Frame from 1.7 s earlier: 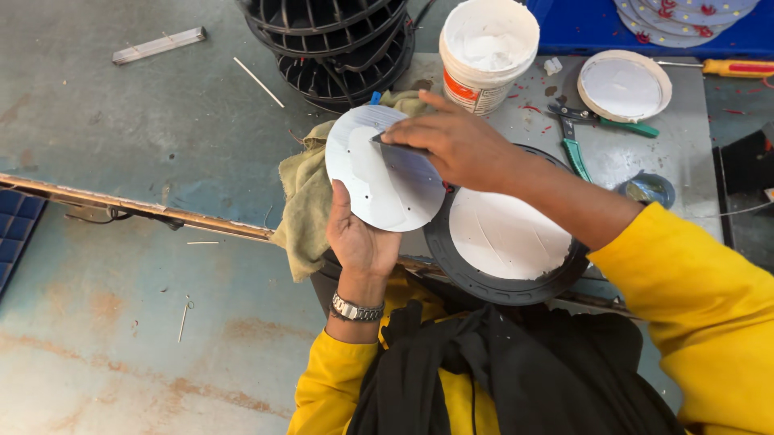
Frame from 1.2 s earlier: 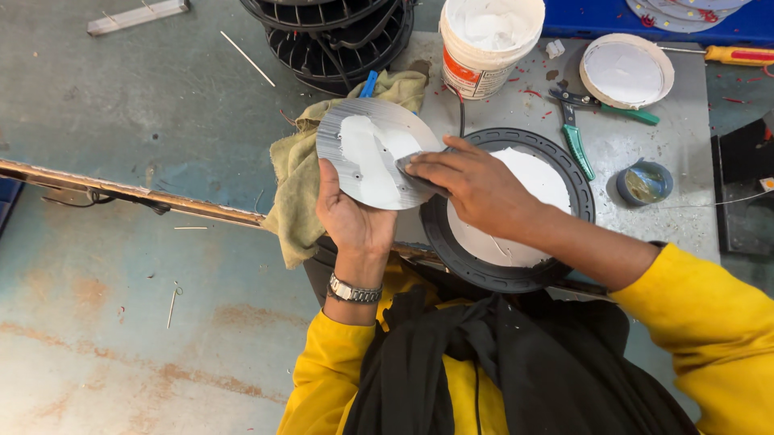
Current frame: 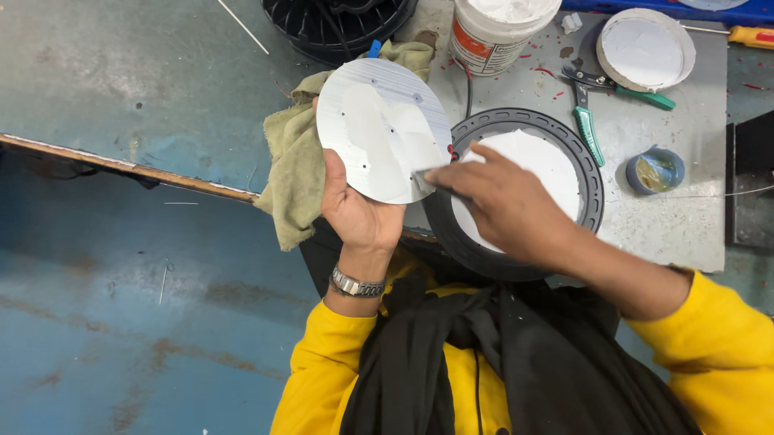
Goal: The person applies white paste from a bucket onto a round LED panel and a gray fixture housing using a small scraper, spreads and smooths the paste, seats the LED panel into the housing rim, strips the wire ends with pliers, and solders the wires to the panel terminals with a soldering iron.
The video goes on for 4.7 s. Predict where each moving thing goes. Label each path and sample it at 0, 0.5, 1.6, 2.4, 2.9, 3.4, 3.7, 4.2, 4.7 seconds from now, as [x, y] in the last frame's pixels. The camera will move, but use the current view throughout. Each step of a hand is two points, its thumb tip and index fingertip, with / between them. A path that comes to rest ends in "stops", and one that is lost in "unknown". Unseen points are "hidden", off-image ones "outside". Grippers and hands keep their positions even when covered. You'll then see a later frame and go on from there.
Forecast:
round LED panel with white paste on its back: [385, 130] [387, 129] [385, 130] [397, 128] [398, 127] [397, 135] [396, 136] [386, 138] [468, 117]
small flat metal scraper: [431, 181] [434, 112] [457, 148] [415, 113] [423, 151] [431, 190] [422, 158] [436, 223] [680, 154]
left hand: [326, 149]/[327, 100] [328, 145]/[346, 97] [323, 144]/[333, 100] [356, 163]/[351, 100] [356, 163]/[347, 106] [362, 177]/[340, 115] [363, 174]/[339, 114] [340, 157]/[328, 108] [473, 179]/[457, 102]
right hand: [459, 194]/[430, 177] [475, 121]/[430, 108] [497, 163]/[453, 151] [433, 145]/[405, 98] [458, 144]/[447, 134] [450, 215]/[426, 185] [444, 179]/[419, 153] [472, 251]/[433, 217] [689, 177]/[702, 151]

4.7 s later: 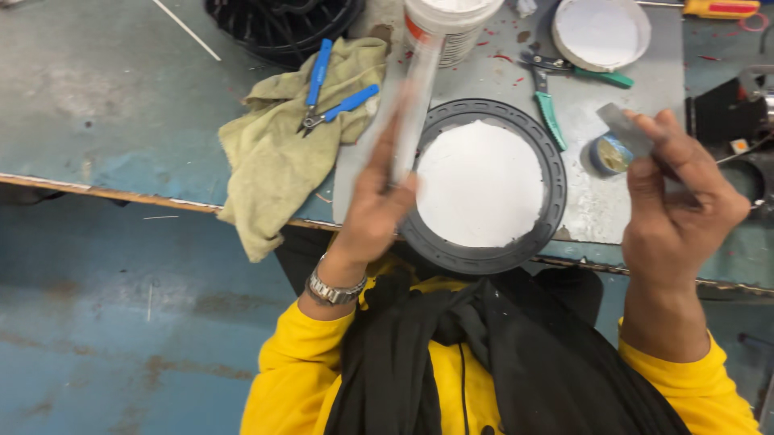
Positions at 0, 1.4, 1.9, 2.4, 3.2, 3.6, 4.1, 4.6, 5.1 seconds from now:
round LED panel with white paste on its back: [415, 111] [477, 181] stops
small flat metal scraper: [629, 133] [550, 158] [554, 162] [552, 164] [560, 160] [554, 166] [564, 151] [518, 126] [530, 131]
left hand: [426, 175]/[403, 97] [464, 268]/[452, 210] [470, 274]/[454, 215] [469, 277]/[454, 215] [470, 273]/[455, 214] [471, 264]/[454, 210] [421, 169]/[382, 121] [438, 176]/[410, 127] [438, 175]/[405, 126]
right hand: [640, 155]/[649, 128] [570, 193]/[567, 136] [568, 200]/[567, 144] [564, 197]/[562, 141] [570, 195]/[569, 139] [566, 198]/[560, 148] [591, 174]/[571, 128] [534, 155]/[527, 105] [555, 162]/[545, 115]

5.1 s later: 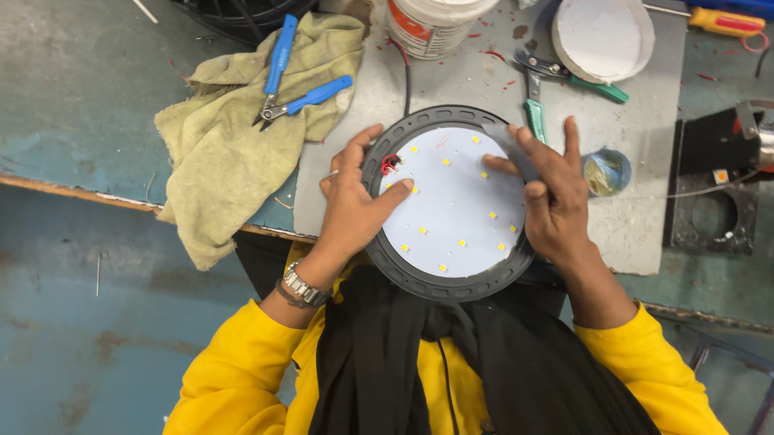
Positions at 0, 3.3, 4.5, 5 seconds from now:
small flat metal scraper: [513, 150] [679, 268] [728, 292] [676, 207]
left hand: [410, 185]/[377, 127] outside [125, 57]/[96, 25] [169, 224]/[197, 187]
right hand: [536, 189]/[530, 133] [668, 290]/[684, 274] [728, 329]/[705, 283] unknown

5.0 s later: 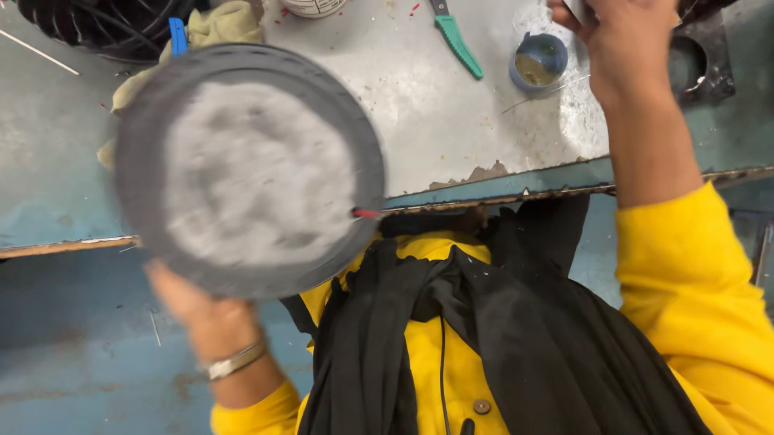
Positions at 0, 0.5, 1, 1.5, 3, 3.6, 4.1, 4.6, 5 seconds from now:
small flat metal scraper: [631, 59] outside outside stops
round gray housing with bare metal center: [250, 170] [364, 137] [367, 117] [390, 154] hidden [397, 110] [392, 148] [386, 159] [392, 159]
blue-handled wire cutters: [179, 36] [179, 36] [179, 36] [179, 36] [179, 36] [179, 36] [179, 36] [189, 59] [209, 23]
left hand: [151, 241]/[171, 203] [282, 170]/[299, 154] [296, 172]/[309, 152] [294, 225]/[307, 211] unknown

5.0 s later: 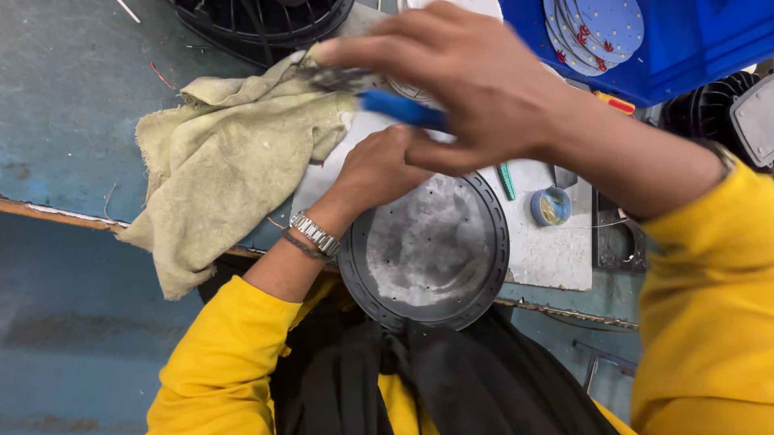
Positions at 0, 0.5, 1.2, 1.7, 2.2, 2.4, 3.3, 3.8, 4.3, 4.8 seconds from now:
round gray housing with bare metal center: [423, 245] [418, 252] [416, 263] stops
blue-handled wire cutters: [389, 103] [501, 177] [511, 174] [500, 182] [503, 180] [503, 184] [499, 186] [501, 184] [508, 161] [499, 179]
left hand: [436, 168]/[430, 158] [445, 184]/[438, 175] [444, 188]/[437, 191] [442, 183]/[441, 183] [449, 187]/[445, 187] [453, 186]/[448, 187] [454, 185]/[455, 181] [453, 184]/[455, 178] [451, 184]/[451, 183] [449, 179]/[448, 181]
right hand: [426, 120]/[348, 57] [509, 203]/[487, 159] [518, 207]/[493, 159] [511, 207]/[470, 174] [510, 201]/[472, 182] [506, 205]/[475, 188] [509, 210]/[472, 193] [509, 207]/[473, 193] [516, 188]/[479, 168] [507, 199]/[470, 185]

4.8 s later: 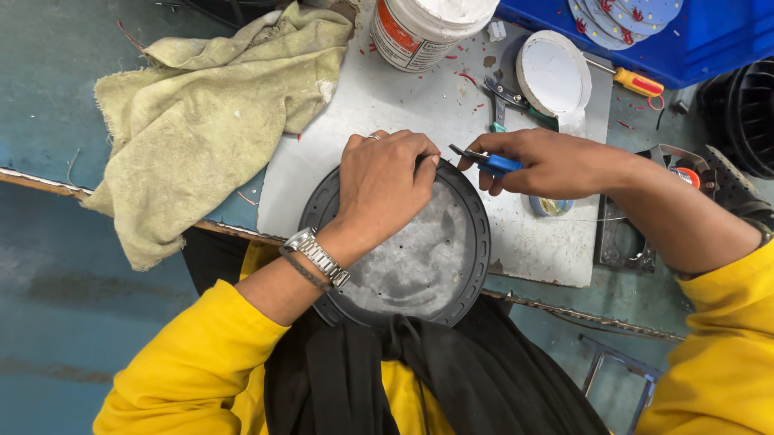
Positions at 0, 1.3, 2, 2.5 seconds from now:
blue-handled wire cutters: [491, 162] [484, 162] [485, 161] [493, 117]
right hand: [495, 184]/[459, 167] [490, 190]/[461, 169] [497, 186]/[458, 174] [492, 142]/[469, 120]

